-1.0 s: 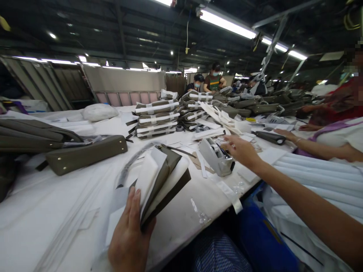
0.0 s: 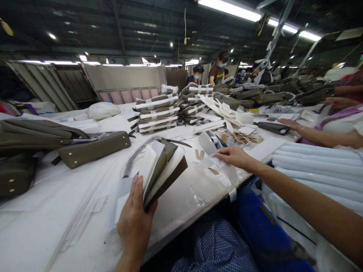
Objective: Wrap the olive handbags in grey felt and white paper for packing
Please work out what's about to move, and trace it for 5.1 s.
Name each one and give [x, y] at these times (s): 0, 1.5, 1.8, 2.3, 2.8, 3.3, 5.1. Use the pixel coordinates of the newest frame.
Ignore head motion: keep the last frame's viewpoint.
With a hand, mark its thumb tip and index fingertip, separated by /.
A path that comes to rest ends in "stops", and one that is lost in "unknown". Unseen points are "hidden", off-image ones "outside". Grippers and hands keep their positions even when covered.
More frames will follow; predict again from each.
olive handbag with white foam padding: [152, 175] [152, 175] [152, 173] [154, 172] [154, 174] [153, 174] [161, 181]
translucent white paper strip: [213, 163] [196, 163] [190, 168] [192, 180] [197, 183] [198, 185] hidden
left hand: [150, 196]/[138, 178] [150, 198]/[140, 176] [150, 198]/[139, 176] [150, 197]/[138, 176] [150, 198]/[138, 176] [150, 197]/[138, 176] [158, 200]/[166, 179]
right hand: [214, 155]/[215, 158] [193, 157]/[188, 156] [189, 161]/[184, 157] [188, 186]/[183, 170] [200, 194]/[194, 187] [196, 193]/[189, 192] unknown

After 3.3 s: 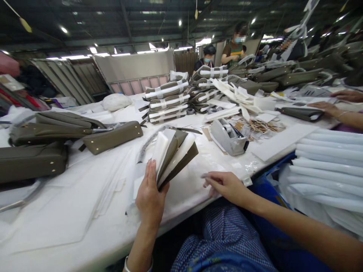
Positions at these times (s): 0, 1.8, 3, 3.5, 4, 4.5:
olive handbag with white foam padding: [164, 160] [173, 167] [176, 174] [174, 180] [176, 178] [177, 177]
translucent white paper strip: [209, 172] hidden [211, 198] [210, 195] [179, 148] [179, 143]
left hand: [163, 181]/[151, 161] [170, 184]/[177, 165] [196, 188]/[195, 171] [192, 189]/[193, 175] stops

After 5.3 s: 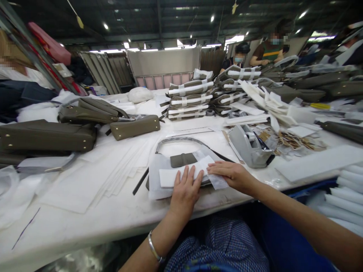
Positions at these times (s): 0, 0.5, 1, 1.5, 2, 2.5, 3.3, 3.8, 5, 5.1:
translucent white paper strip: [211, 169] [216, 175] [217, 181] [216, 180] [216, 178] [215, 176] [213, 172] [211, 169] stops
left hand: [197, 186]/[202, 171] [204, 188]/[214, 172] [206, 193]/[216, 175] stops
right hand: [219, 172]/[207, 173] [223, 182]/[211, 176] [197, 160]/[192, 155] [204, 161]/[202, 162] [225, 205]/[219, 195] [222, 194]/[218, 192] [233, 214]/[228, 197] [220, 182]/[214, 180] [229, 207]/[219, 195] [228, 205]/[217, 197]

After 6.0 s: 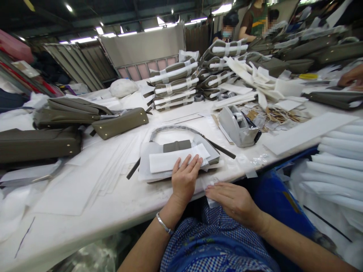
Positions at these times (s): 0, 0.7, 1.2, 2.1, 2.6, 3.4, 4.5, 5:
translucent white paper strip: [202, 154] [202, 163] [202, 160] stops
piece of clear tape: hidden hidden hidden [245, 113] [257, 145] [213, 160] [199, 161] [198, 156]
left hand: [197, 168]/[202, 159] [196, 169]/[199, 166] [196, 169]/[200, 160] stops
right hand: [219, 194]/[206, 195] [198, 154]/[198, 156] [201, 147]/[200, 147] [247, 108]/[247, 115] [259, 138]/[259, 142] [223, 165]/[224, 166] [206, 162]/[205, 159] [201, 159]/[200, 156]

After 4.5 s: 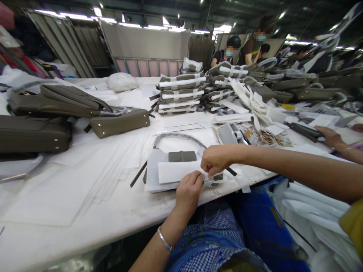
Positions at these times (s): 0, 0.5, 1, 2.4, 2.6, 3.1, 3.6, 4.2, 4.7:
olive handbag with white foam padding: [181, 170] [183, 170] [184, 169] [181, 160] [182, 162] [176, 158] [175, 152] [188, 144] [203, 165]
translucent white paper strip: [208, 174] [208, 172] [206, 170] [202, 158] [203, 158] [194, 148] [191, 139] [206, 132] [226, 159]
translucent white paper strip: hidden hidden hidden hidden hidden [205, 173] [217, 166] [196, 204] [203, 212]
piece of clear tape: [205, 175] [202, 169] [199, 163] hidden hidden hidden hidden hidden hidden
left hand: [203, 182]/[205, 176] [202, 182]/[207, 176] [202, 183]/[207, 178] [168, 181]/[179, 170] [172, 183]/[180, 170] [163, 179]/[171, 167] [164, 171]/[168, 158] [175, 167]/[182, 154] [196, 185]/[205, 177]
right hand: [212, 177]/[211, 174] [205, 172]/[204, 169] [197, 159]/[196, 153] [211, 177]/[207, 171] [201, 180]/[202, 175] [208, 170]/[205, 163] [213, 179]/[210, 179] [176, 178]/[172, 167] [190, 154]/[187, 151]

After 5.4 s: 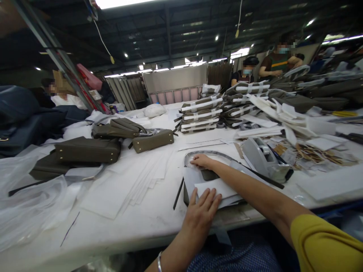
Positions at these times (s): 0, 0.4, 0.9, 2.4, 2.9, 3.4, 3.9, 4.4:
translucent white paper strip: [221, 230] [218, 228] [195, 161] [207, 192] [204, 196] [207, 201] [209, 202] [208, 204]
left hand: [215, 208]/[221, 196] [212, 208]/[219, 197] [213, 208]/[219, 197] [204, 208]/[210, 198] [204, 208]/[210, 198] [207, 208]/[209, 199] [209, 210]/[213, 198] [206, 209]/[211, 204]
right hand: [189, 162]/[192, 164] [189, 160]/[191, 160] [185, 148]/[188, 151] [211, 196]/[206, 194] [198, 181]/[197, 183] [219, 215]/[210, 212] [227, 225]/[217, 224] [218, 227]/[211, 223]

